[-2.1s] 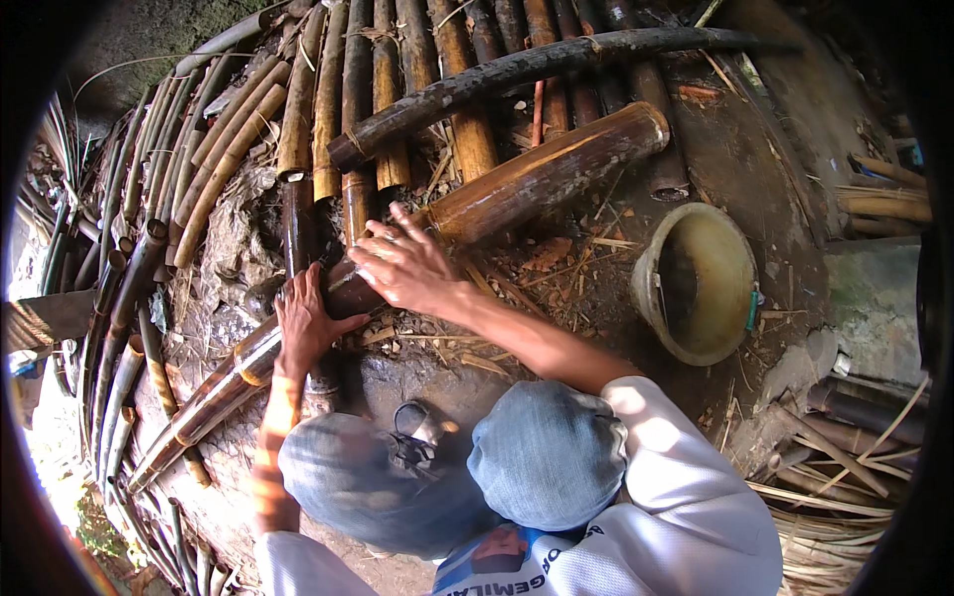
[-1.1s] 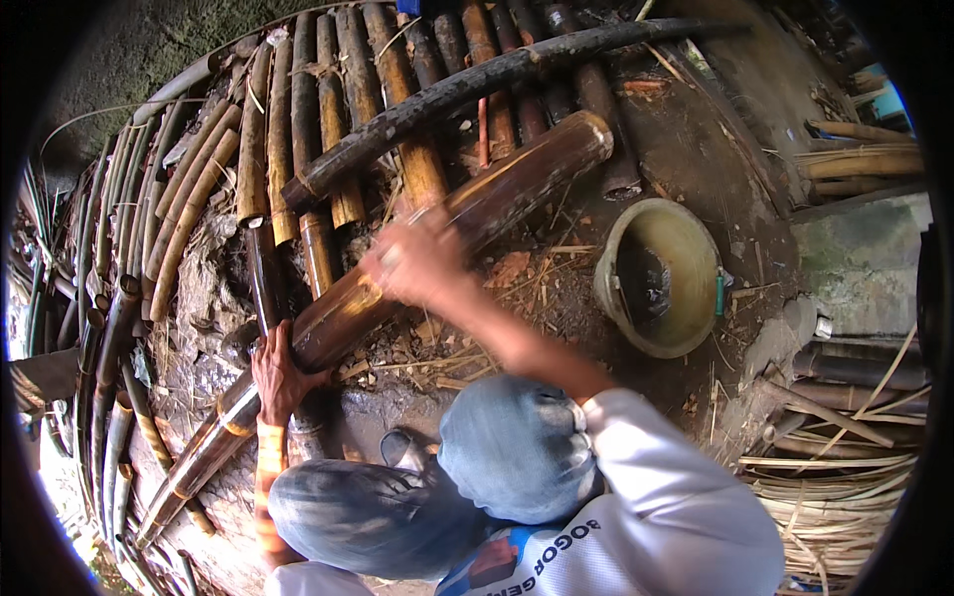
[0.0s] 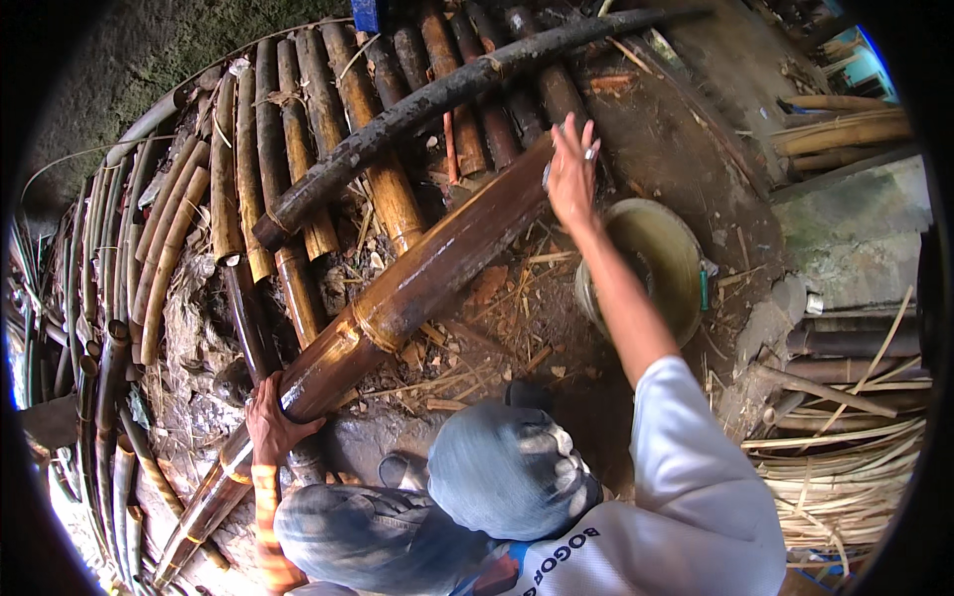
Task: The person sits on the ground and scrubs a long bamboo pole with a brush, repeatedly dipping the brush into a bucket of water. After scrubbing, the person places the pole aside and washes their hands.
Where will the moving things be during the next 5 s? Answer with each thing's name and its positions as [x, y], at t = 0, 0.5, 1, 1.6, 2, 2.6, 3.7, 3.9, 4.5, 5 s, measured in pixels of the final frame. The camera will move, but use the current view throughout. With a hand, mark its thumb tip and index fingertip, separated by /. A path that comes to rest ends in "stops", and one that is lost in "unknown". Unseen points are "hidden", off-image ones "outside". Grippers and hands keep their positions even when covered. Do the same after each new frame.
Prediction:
long glossy brown bamboo pole: [325, 368] [328, 367] [326, 375] [337, 345] [354, 355] [337, 375] [332, 352] [323, 349] [314, 360] [305, 363]
scrub brush with pale bristles: [553, 174] [559, 162] [544, 160] [566, 165] [584, 169] [542, 182] [550, 158] hidden hidden hidden
left hand: [320, 422]/[278, 372] [325, 418]/[283, 367] [335, 416]/[290, 366] [343, 389]/[297, 334] [358, 400]/[321, 345] [338, 420]/[290, 375] [324, 404]/[282, 354] [315, 407]/[274, 352] [320, 408]/[275, 354] [321, 403]/[279, 347]
right hand: [556, 147]/[554, 121] [555, 146]/[555, 121] [563, 142]/[554, 128] [418, 227]/[421, 200] [547, 149]/[548, 139] [512, 172]/[514, 165] [528, 131]/[531, 123] [361, 278]/[365, 269] [341, 302]/[345, 290] [322, 333]/[320, 315]

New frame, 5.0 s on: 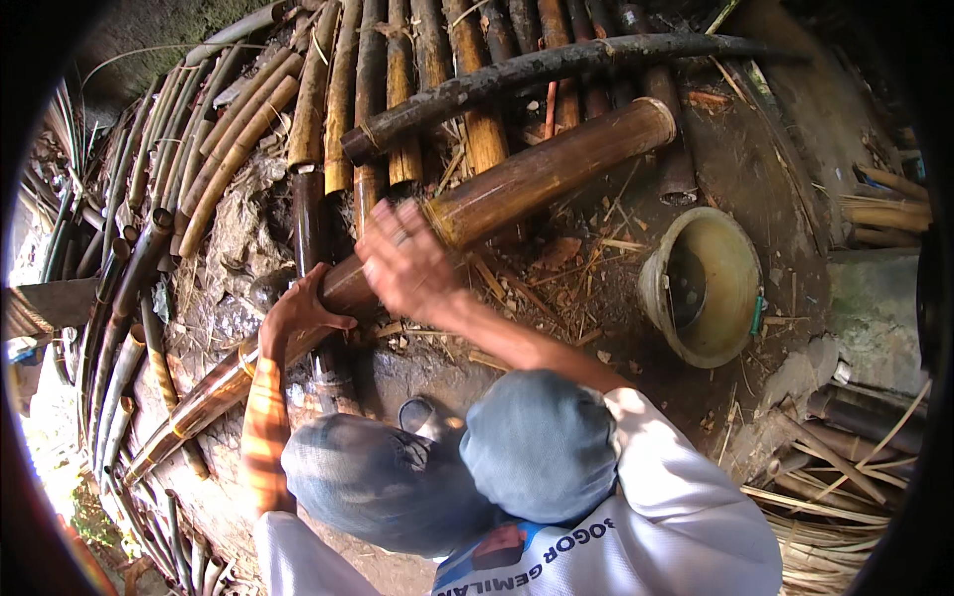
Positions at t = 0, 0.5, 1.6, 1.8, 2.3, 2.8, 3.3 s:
long glossy brown bamboo pole: [346, 288] [358, 281] [364, 283] [355, 284] [365, 283] [384, 277] [366, 285]
scrub brush with pale bristles: hidden hidden [620, 152] [603, 147] [624, 153] [721, 286] [684, 226]
left hand: [353, 331]/[322, 266] [350, 332]/[321, 269] [346, 340]/[314, 284] [346, 343]/[313, 285] [344, 340]/[314, 284] [354, 335]/[324, 278] [383, 218]/[389, 213]
right hand: [380, 254]/[382, 236] [457, 193]/[462, 185] [648, 111]/[667, 101] [644, 114]/[667, 108] [641, 113]/[661, 112] [708, 248]/[711, 249] [700, 206]/[691, 190]

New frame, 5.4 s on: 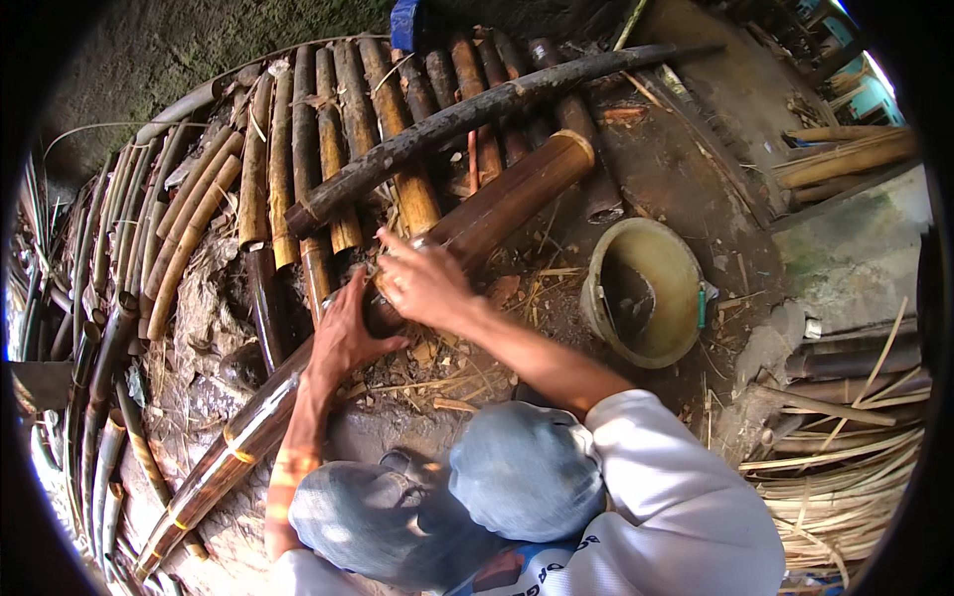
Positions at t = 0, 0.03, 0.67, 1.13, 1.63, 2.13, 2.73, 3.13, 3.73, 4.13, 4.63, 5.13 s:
long glossy brown bamboo pole: [331, 352] [322, 359] [307, 381] [325, 361] [334, 347] [277, 390] [257, 393] [284, 371] [304, 310] [341, 284] [359, 336] [337, 314]
scrub brush with pale bristles: [417, 250] [422, 248] hidden hidden [632, 164] [583, 173] [513, 188] [462, 201] [506, 199] [532, 199] [560, 199] [488, 202]
left hand: [389, 347]/[344, 275] [382, 359]/[335, 284] [315, 415]/[275, 365] [311, 418]/[271, 365] [310, 409]/[273, 361] [175, 395]/[197, 374] [187, 393]/[205, 376] [221, 391]/[218, 382] [314, 305]/[295, 285] [361, 316]/[330, 255] [376, 364]/[341, 302] [359, 344]/[332, 284]
right hand: [397, 264]/[400, 263] [399, 272]/[396, 269] [342, 331]/[336, 323] [346, 299]/[353, 295] [633, 133]/[628, 130] [604, 288]/[606, 276] [252, 402]/[245, 390] [449, 171]/[447, 167] [394, 193]/[400, 201] [366, 245]/[372, 231] [573, 158]/[574, 146] [501, 164]/[511, 146]

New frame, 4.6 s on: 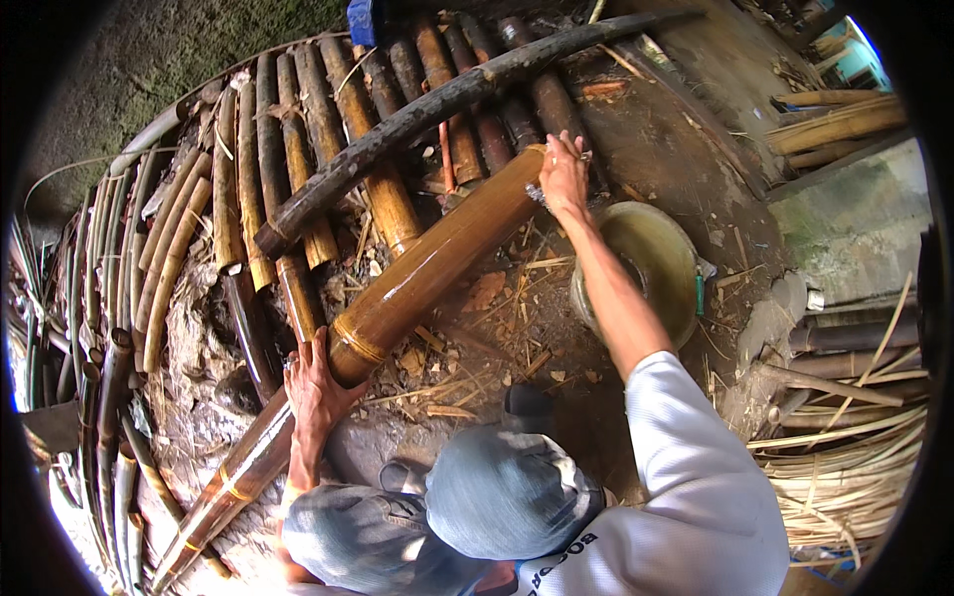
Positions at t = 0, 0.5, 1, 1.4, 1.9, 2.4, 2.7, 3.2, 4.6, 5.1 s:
long glossy brown bamboo pole: [343, 358] [319, 338] [294, 354] [271, 337] [272, 341] [286, 325] [288, 325] [295, 351] [287, 346] [259, 395]
scrub brush with pale bristles: [540, 191] [461, 204] [521, 169] [516, 165] [511, 160] [631, 280] [601, 227] [510, 172] [628, 246] hidden
left hand: [363, 384]/[320, 326] [343, 366]/[312, 306] [319, 394]/[258, 354] [293, 364]/[252, 319] [285, 371]/[245, 327] [292, 371]/[247, 316] [289, 373]/[250, 322] [297, 395]/[256, 344] [298, 380]/[258, 333] [318, 378]/[271, 332]
right hand: [549, 146]/[550, 133] [471, 162]/[480, 142] [502, 126]/[503, 120] [276, 326]/[266, 312] [511, 121]/[510, 110] [647, 246]/[641, 240] [620, 194]/[611, 182] [506, 125]/[510, 107] [642, 199]/[641, 182] [543, 99]/[561, 85]

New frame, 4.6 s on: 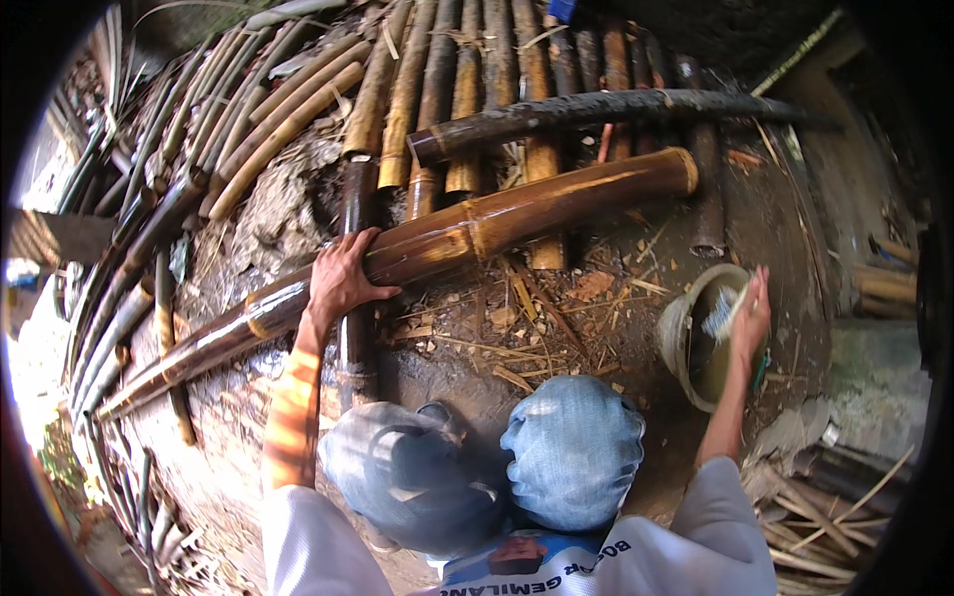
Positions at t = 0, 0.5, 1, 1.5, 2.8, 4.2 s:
long glossy brown bamboo pole: [400, 255] [328, 288] [332, 286] [317, 309] [296, 360] [316, 352]
left hand: [393, 291]/[376, 229] [411, 298]/[389, 235] [415, 297]/[386, 233] [385, 284]/[369, 269] [286, 393]/[306, 348] [266, 390]/[285, 350]
right hand: [755, 280]/[758, 266] [705, 153]/[721, 149] [683, 149]/[701, 146] [677, 182]/[694, 171] [673, 270]/[651, 199] [690, 245]/[677, 218]

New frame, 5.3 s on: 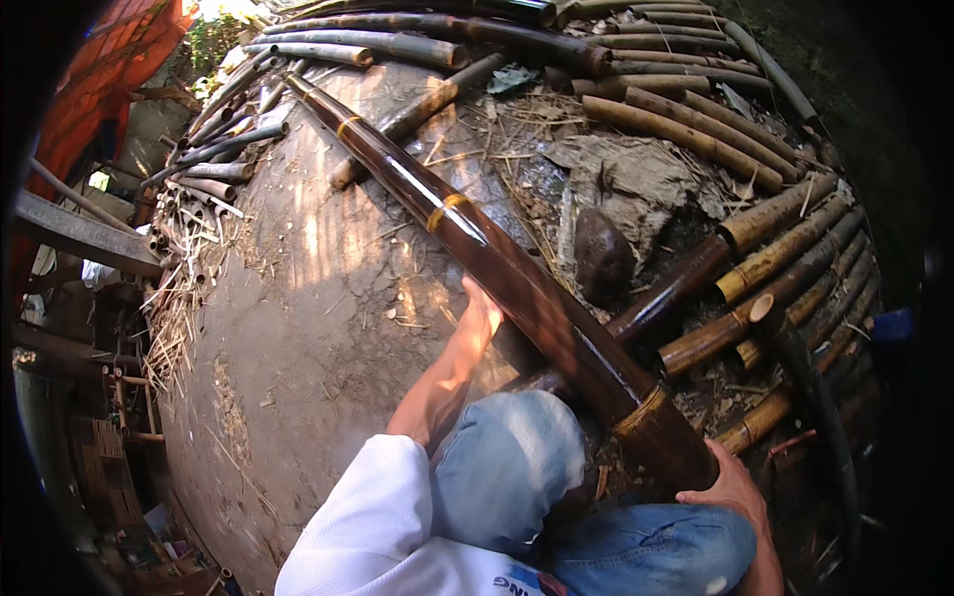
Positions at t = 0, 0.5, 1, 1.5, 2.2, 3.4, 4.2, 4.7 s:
long glossy brown bamboo pole: [522, 291] [540, 308] [558, 340] [579, 298] [524, 188] [547, 133] [382, 36] [382, 36]
left hand: [471, 260]/[501, 255] [438, 234]/[465, 222] [457, 268]/[503, 255] [468, 211]/[521, 205] [580, 240]/[582, 232] [412, 99]/[433, 109] [450, 283]/[456, 280] [642, 173]/[649, 160]
right hand: [680, 502]/[711, 442] [720, 550]/[768, 501] [711, 577]/[752, 534] [713, 573]/[756, 527] [631, 341]/[660, 282] [808, 382]/[800, 361] [792, 345]/[790, 346] outside

